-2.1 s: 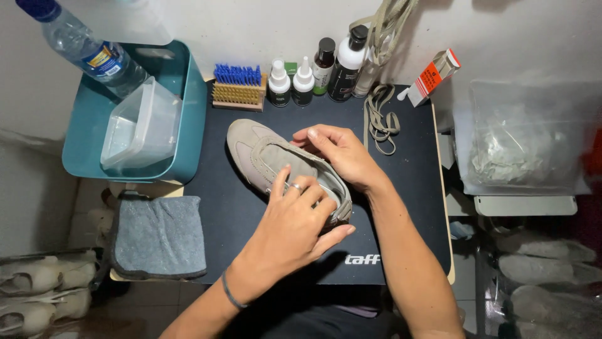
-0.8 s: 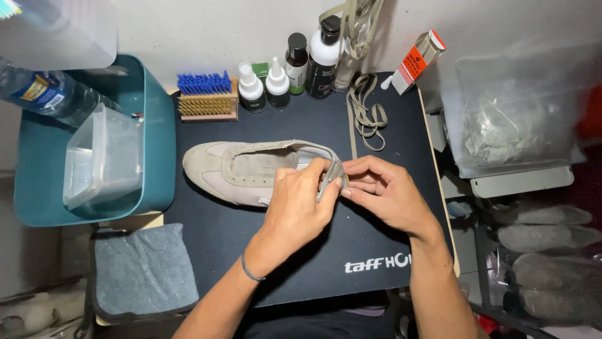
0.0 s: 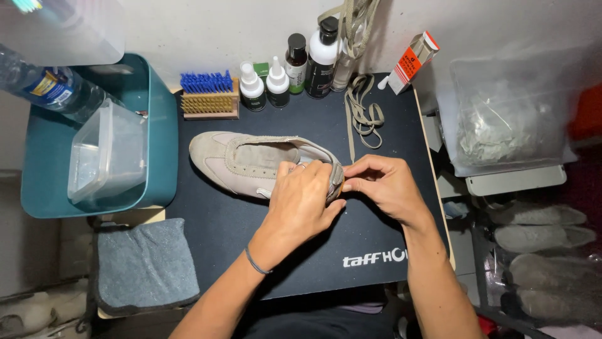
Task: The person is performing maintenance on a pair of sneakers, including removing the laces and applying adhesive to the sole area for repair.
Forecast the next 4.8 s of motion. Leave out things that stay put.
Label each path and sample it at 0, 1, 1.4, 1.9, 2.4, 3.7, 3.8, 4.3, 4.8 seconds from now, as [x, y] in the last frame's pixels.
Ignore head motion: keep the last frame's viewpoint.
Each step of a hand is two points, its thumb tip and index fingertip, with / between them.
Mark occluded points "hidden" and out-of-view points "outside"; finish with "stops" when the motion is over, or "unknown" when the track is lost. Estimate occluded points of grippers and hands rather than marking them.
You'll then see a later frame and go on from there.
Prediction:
beige sneaker with gum sole: [265, 167] [263, 216] [302, 214] [276, 189] [273, 164] [277, 165] [273, 166] [265, 169] [264, 170]
left hand: [337, 203]/[327, 187] [296, 309]/[281, 251] [255, 283]/[226, 198] [235, 196]/[236, 162] [238, 170]/[235, 138] [224, 185]/[242, 123] [217, 189]/[233, 137] [224, 209]/[228, 158] [231, 200]/[225, 158]
right hand: [340, 187]/[342, 172] [302, 300]/[299, 238] [279, 232]/[312, 223] [282, 190]/[279, 172] [277, 170]/[273, 150] [286, 196]/[283, 167] [282, 193]/[276, 167] [271, 189]/[267, 161] [265, 188]/[263, 157]

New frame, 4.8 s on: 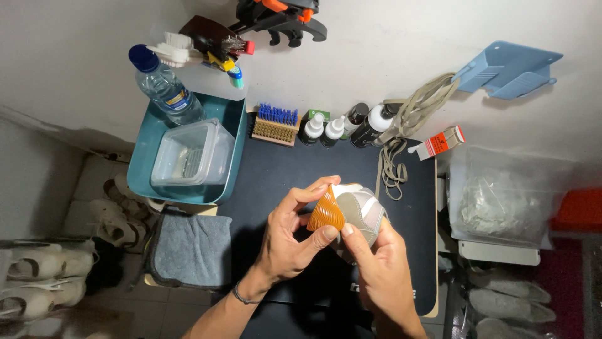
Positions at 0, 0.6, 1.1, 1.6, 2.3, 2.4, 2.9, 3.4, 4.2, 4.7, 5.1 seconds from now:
beige sneaker with gum sole: [350, 214] [353, 210] [350, 215] [354, 216] [358, 223] [359, 222] [358, 220] [359, 214] [358, 212] [362, 208] [366, 210]
left hand: [334, 231]/[326, 199] [321, 206]/[333, 191] [325, 208]/[339, 181] [335, 218]/[340, 193] [331, 230]/[347, 199] [332, 231]/[346, 200] [326, 238]/[344, 201] [321, 220]/[340, 190] [310, 209]/[332, 183] [315, 211]/[333, 181] [319, 210]/[338, 182]
right hand: [346, 225]/[341, 200] [345, 234]/[342, 200] [339, 232]/[335, 216] [336, 236]/[338, 226] [329, 252]/[339, 231] [331, 251]/[339, 230] [324, 255]/[328, 234] [316, 237]/[319, 226] [323, 248]/[316, 235] [327, 247]/[323, 231] [327, 246]/[325, 238]

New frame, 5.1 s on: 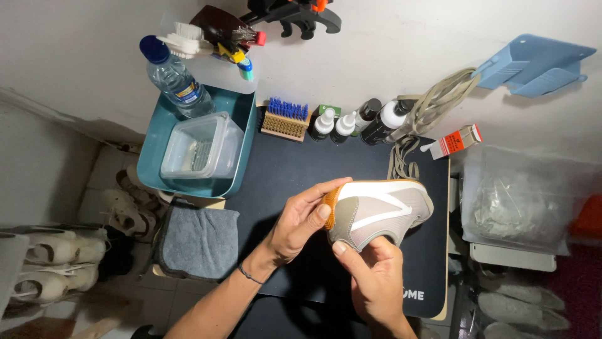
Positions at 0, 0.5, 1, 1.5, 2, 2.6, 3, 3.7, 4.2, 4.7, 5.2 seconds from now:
beige sneaker with gum sole: [378, 210] [379, 211] [384, 214] [373, 217] [375, 204] [371, 197] [368, 201] [367, 211] [384, 205] [379, 201] [379, 200]
left hand: [329, 208]/[349, 180] [335, 210]/[353, 181] [339, 219]/[356, 188] [336, 222]/[356, 190] [348, 202]/[363, 167] [350, 192]/[359, 162] [338, 208]/[358, 168] [331, 230]/[355, 178] [312, 206]/[323, 199] [305, 212]/[322, 198] [305, 212]/[321, 200]
right hand: [336, 244]/[335, 236] [335, 244]/[342, 230] [339, 235]/[346, 229] [353, 237]/[357, 220] [373, 203]/[364, 190] [365, 183]/[362, 182] [356, 206]/[354, 191] [345, 230]/[349, 211] [335, 217]/[338, 232] [328, 209]/[336, 234] [328, 209]/[333, 229]

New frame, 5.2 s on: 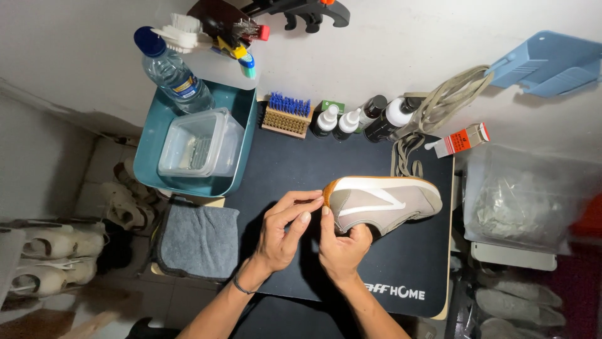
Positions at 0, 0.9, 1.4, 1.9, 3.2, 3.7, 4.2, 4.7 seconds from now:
left hand: [306, 215]/[322, 202] [325, 221]/[325, 203] [326, 213]/[326, 202] [323, 208]/[326, 201] [331, 214]/[337, 185] [332, 222]/[338, 180] [327, 221]/[332, 181] [326, 219]/[332, 180]
right hand: [329, 210]/[333, 231] [341, 220]/[338, 232] [344, 220]/[340, 236] [346, 215]/[341, 232] [349, 223]/[351, 243] [351, 220]/[347, 233] [349, 219]/[348, 238] [349, 215]/[355, 242]

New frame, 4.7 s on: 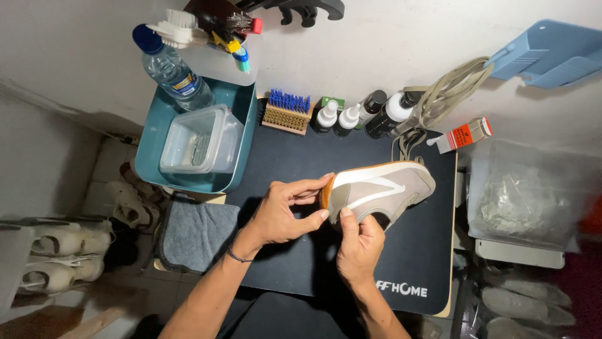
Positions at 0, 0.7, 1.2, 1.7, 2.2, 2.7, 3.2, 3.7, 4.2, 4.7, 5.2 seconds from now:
beige sneaker with gum sole: [377, 192] [376, 194] [377, 200] [378, 199] [372, 200] [358, 219] [345, 217] [350, 226] stops
orange and white glue box: [463, 136] [463, 136] [463, 136] [463, 136] [463, 136] [463, 136] [463, 136] [470, 138] [482, 137] [477, 136] [485, 137]
left hand: [325, 215]/[330, 176] [325, 208]/[327, 190] [330, 216]/[340, 189] [329, 210]/[340, 188] [315, 194]/[329, 174] [326, 204]/[320, 170] [313, 198]/[309, 175] [311, 180]/[319, 197] [320, 153]/[334, 166] [322, 158]/[332, 167] [324, 158]/[333, 166]
right hand: [349, 211]/[354, 238] [346, 215]/[351, 239] [332, 221]/[345, 240] [330, 219]/[341, 237] [316, 220]/[327, 229] [325, 204]/[324, 211] [349, 209]/[348, 193] [461, 154]/[481, 156] [478, 132]/[489, 131] [482, 128]/[487, 131] [504, 125]/[506, 127]

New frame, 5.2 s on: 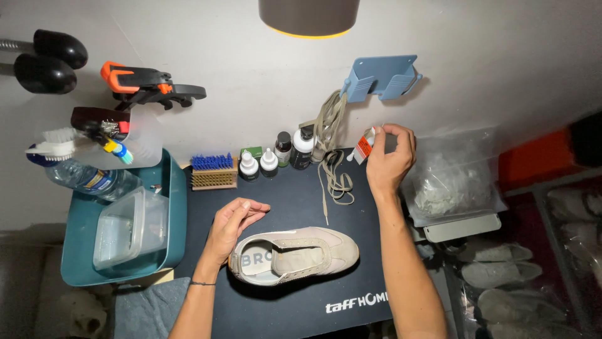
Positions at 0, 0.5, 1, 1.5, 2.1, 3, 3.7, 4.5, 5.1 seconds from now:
orange and white glue box: [365, 145] [365, 146] [366, 149] [389, 151] [389, 151] [384, 150] [376, 144] [363, 143] [358, 145]
small white glue bottle with thin nozzle: hidden [373, 138] [374, 137] [339, 163] [298, 194] [287, 202] [287, 200] [285, 199] [280, 198]
left hand: [249, 202]/[262, 206] [249, 202]/[262, 206] [250, 203]/[262, 208] [250, 202]/[261, 206] [259, 203]/[266, 201] [288, 210]/[292, 199] [288, 210]/[291, 199] [286, 208]/[288, 194] [283, 205]/[285, 194]
right hand: [382, 130]/[383, 131] [388, 123]/[389, 126] [395, 121]/[395, 126] [369, 142]/[369, 145] [315, 172]/[317, 171] [367, 161]/[378, 164] [365, 159]/[377, 156] [356, 166]/[371, 154] [315, 196]/[318, 191]

